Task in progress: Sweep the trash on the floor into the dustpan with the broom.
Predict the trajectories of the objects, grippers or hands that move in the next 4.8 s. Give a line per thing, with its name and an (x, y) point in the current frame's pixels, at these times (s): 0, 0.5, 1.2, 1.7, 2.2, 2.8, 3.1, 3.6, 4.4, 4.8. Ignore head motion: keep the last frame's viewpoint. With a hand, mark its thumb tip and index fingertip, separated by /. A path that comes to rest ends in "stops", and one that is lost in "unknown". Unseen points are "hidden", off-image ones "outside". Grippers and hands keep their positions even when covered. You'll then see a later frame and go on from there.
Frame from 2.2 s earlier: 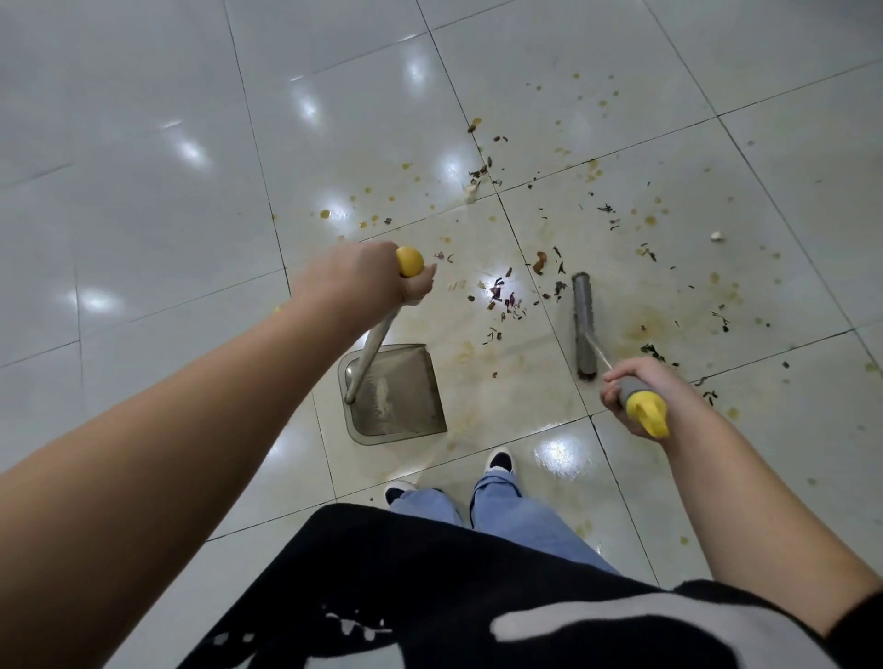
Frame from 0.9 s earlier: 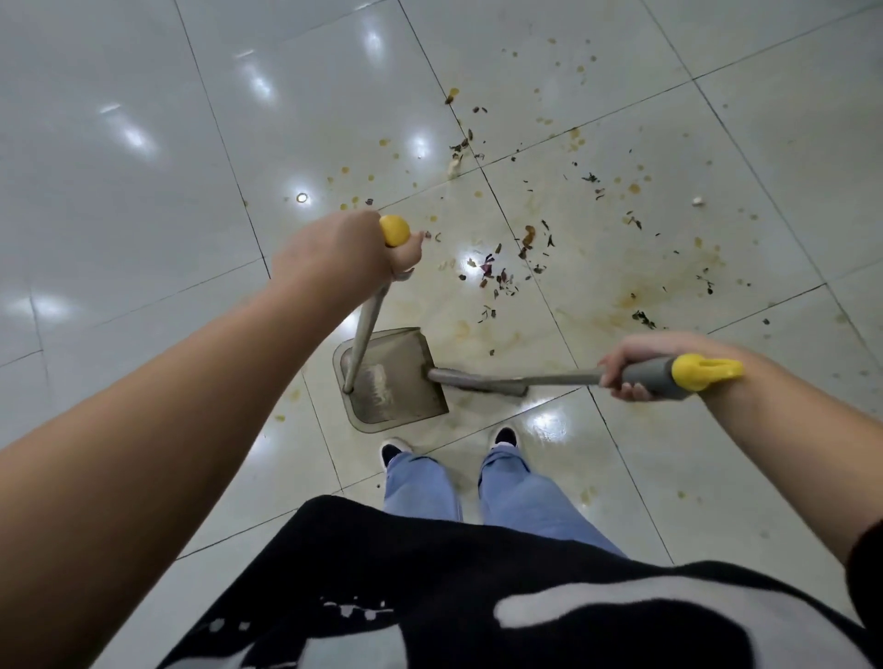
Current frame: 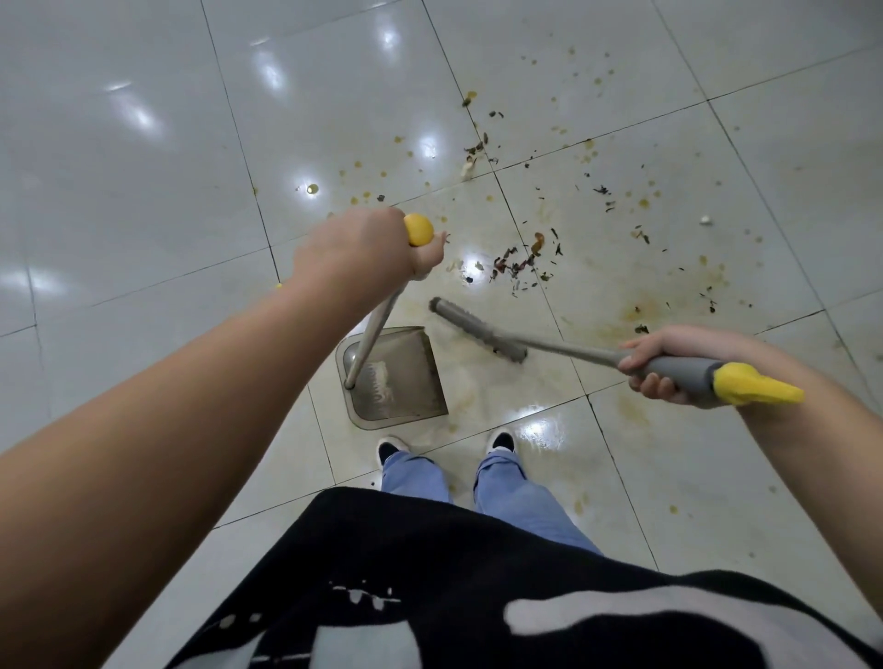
gray long-handled dustpan: (393, 375) (381, 373) (351, 385) (167, 363) (84, 82) (128, 19) (99, 23) (38, 57) (45, 79) (52, 50)
gray broom with yellow tip: (552, 348) (520, 347) (510, 348) (306, 238) (269, 88) (359, 109) (314, 105) (216, 102) (237, 109) (221, 73)
left hand: (438, 231)/(384, 257) (419, 230)/(370, 256) (326, 234)/(274, 263) (30, 138)/outside outside outside outside outside outside outside
right hand: (619, 368)/(607, 364) (546, 383)/(543, 383) (551, 386)/(551, 374) (343, 234)/(359, 233) (309, 75)/(317, 82) (403, 94)/(408, 107) (334, 117)/(329, 107) (254, 103)/(243, 95) (261, 128)/(253, 123) (244, 115)/(237, 99)

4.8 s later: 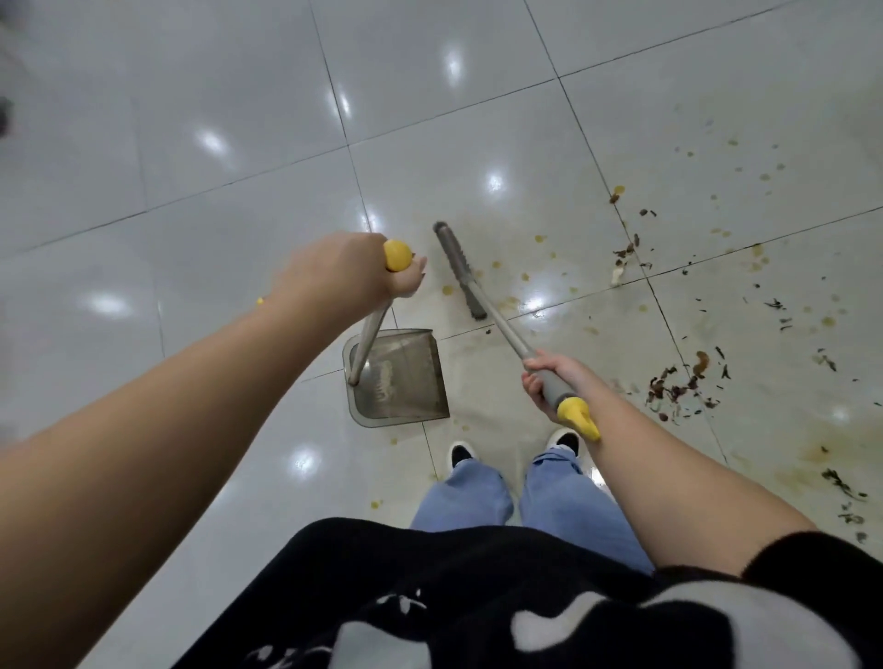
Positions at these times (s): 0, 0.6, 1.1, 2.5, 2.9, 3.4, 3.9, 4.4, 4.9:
gray long-handled dustpan: (396, 377) (385, 397) (411, 401) (427, 393) (433, 396) (431, 392) (466, 386) (418, 398) (397, 399)
gray broom with yellow tip: (499, 321) (593, 376) (529, 376) (524, 356) (531, 369) (629, 405) (544, 365) (616, 414) (536, 409)
left hand: (418, 255)/(369, 277) (418, 268)/(372, 293) (461, 266)/(408, 289) (459, 283)/(406, 303) (434, 288)/(384, 316) (469, 272)/(414, 295) (511, 279)/(457, 301) (484, 272)/(428, 296) (485, 266)/(427, 292)
right hand: (522, 367)/(526, 358) (615, 442)/(616, 409) (571, 395)/(566, 398) (547, 366)/(536, 377) (542, 388)/(552, 404) (667, 441)/(679, 461) (577, 375)/(577, 394) (663, 441)/(659, 456) (590, 420)/(588, 441)

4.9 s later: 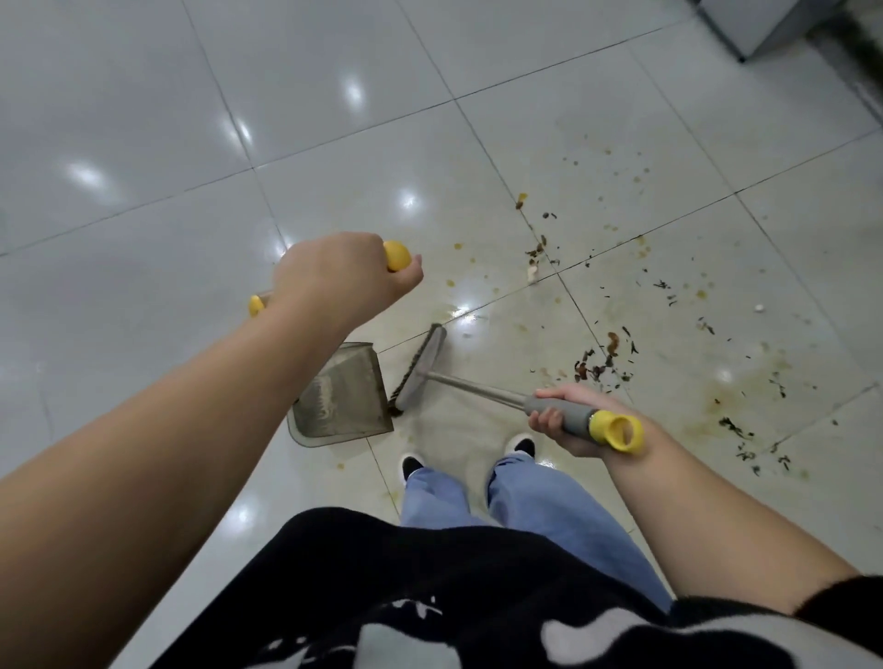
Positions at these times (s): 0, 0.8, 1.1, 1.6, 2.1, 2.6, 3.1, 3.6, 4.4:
gray long-handled dustpan: (341, 395) (391, 406) (424, 407) (454, 414) (391, 406) (379, 299) (477, 61) outside (485, 44)
gray broom with yellow tip: (480, 390) (573, 381) (605, 395) (584, 416) (573, 366) (524, 259) (563, 96) (552, 64) (611, 198)
left hand: (413, 252)/(359, 283) (429, 276)/(375, 303) (499, 293)/(450, 313) (543, 308)/(494, 322) (437, 263)/(384, 274) (378, 128)/(319, 135) outside outside outside
right hand: (530, 392)/(531, 411) (620, 387)/(609, 395) (649, 406)/(638, 414) (595, 468)/(593, 467) (601, 393)/(607, 412) (553, 297)/(552, 311) (586, 118)/(585, 124) (576, 76)/(570, 74) (661, 239)/(645, 237)

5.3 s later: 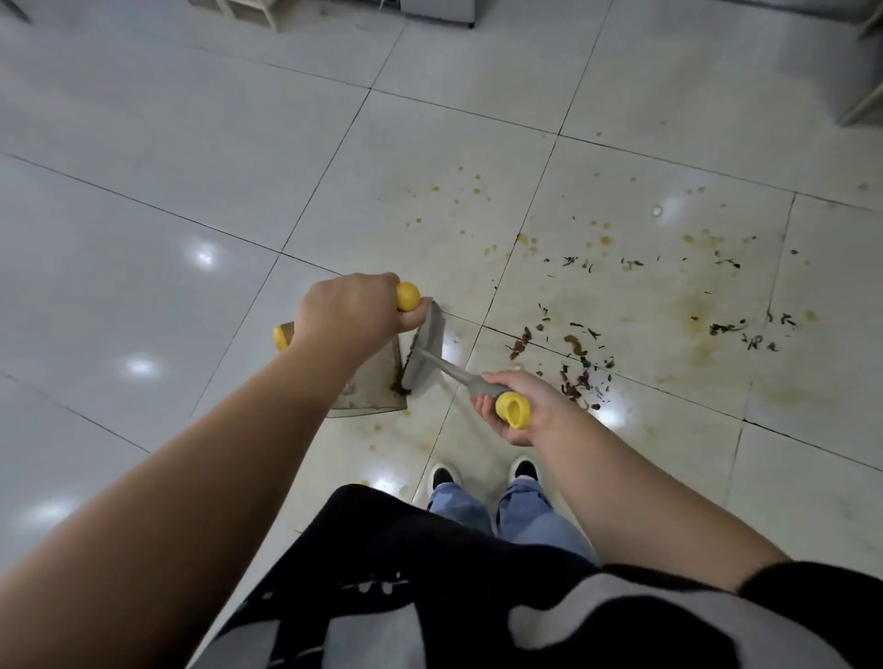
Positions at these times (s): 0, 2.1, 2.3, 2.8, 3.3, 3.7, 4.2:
gray long-handled dustpan: (371, 382) (404, 402) (419, 478) outside outside outside outside
gray broom with yellow tip: (453, 371) (570, 441) (641, 425) (672, 546) (720, 606) (744, 506) (797, 573)
left hand: (424, 293)/(380, 297) (490, 412)/(459, 413) (488, 488)/(454, 489) outside outside outside outside
right hand: (473, 374)/(470, 394) (623, 423)/(615, 423) (681, 407)/(676, 426) (717, 519)/(754, 551) (751, 597)/(772, 614) (792, 505)/(808, 510) (874, 600)/(854, 590)

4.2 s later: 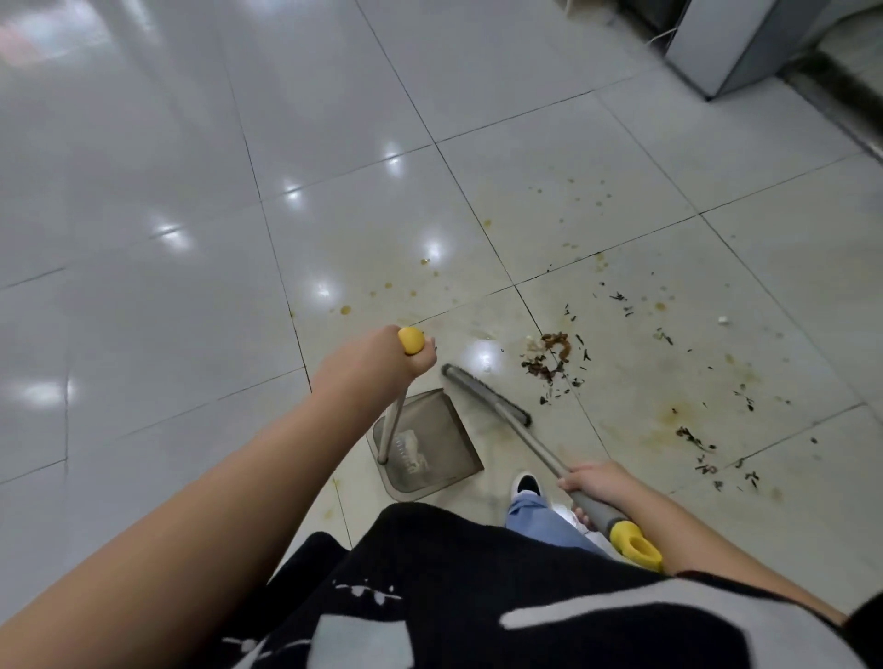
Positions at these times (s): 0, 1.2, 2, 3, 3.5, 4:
gray long-handled dustpan: (424, 443) (742, 551) (798, 525) outside outside outside
gray broom with yellow tip: (533, 443) outside (833, 580) outside outside outside
left hand: (429, 335)/(396, 362) (817, 443)/(763, 441) outside/(859, 443) outside outside outside
right hand: (560, 488)/(558, 488) outside (826, 590)/(834, 597) outside outside outside

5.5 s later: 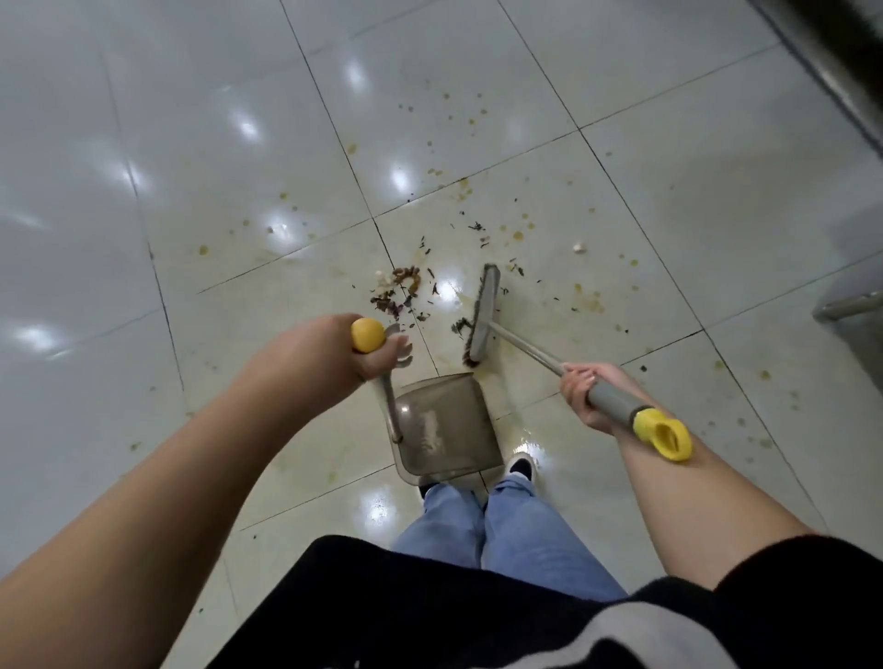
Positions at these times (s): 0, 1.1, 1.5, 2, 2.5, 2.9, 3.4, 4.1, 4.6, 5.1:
gray long-handled dustpan: (443, 426) (225, 369) (215, 322) (231, 322) (232, 328) (240, 305) (221, 347) (255, 441) (548, 406) (717, 352)
gray broom with yellow tip: (538, 355) (446, 332) (402, 285) (396, 260) (425, 260) (386, 247) (391, 287) (495, 368) (745, 412) (868, 416)
brown and dark food scraps: (399, 292) (399, 292) (399, 292) (399, 292) (399, 292) (386, 272) (387, 304) stops
left hand: (408, 332)/(371, 356) (178, 286)/(148, 332) (210, 222)/(184, 262) (213, 219)/(187, 259) (209, 220)/(187, 261) (226, 205)/(194, 242) (207, 232)/(184, 272) (235, 296)/(209, 339) (545, 270)/(501, 301) (761, 231)/(704, 250)
right hand: (556, 368)/(577, 374) (439, 331)/(433, 327) (398, 290)/(399, 279) (401, 260)/(418, 262) (445, 263)/(450, 258) (400, 252)/(422, 258) (417, 306)/(420, 297) (521, 394)/(530, 397) (772, 455)/(799, 456) (868, 432)/(882, 432)

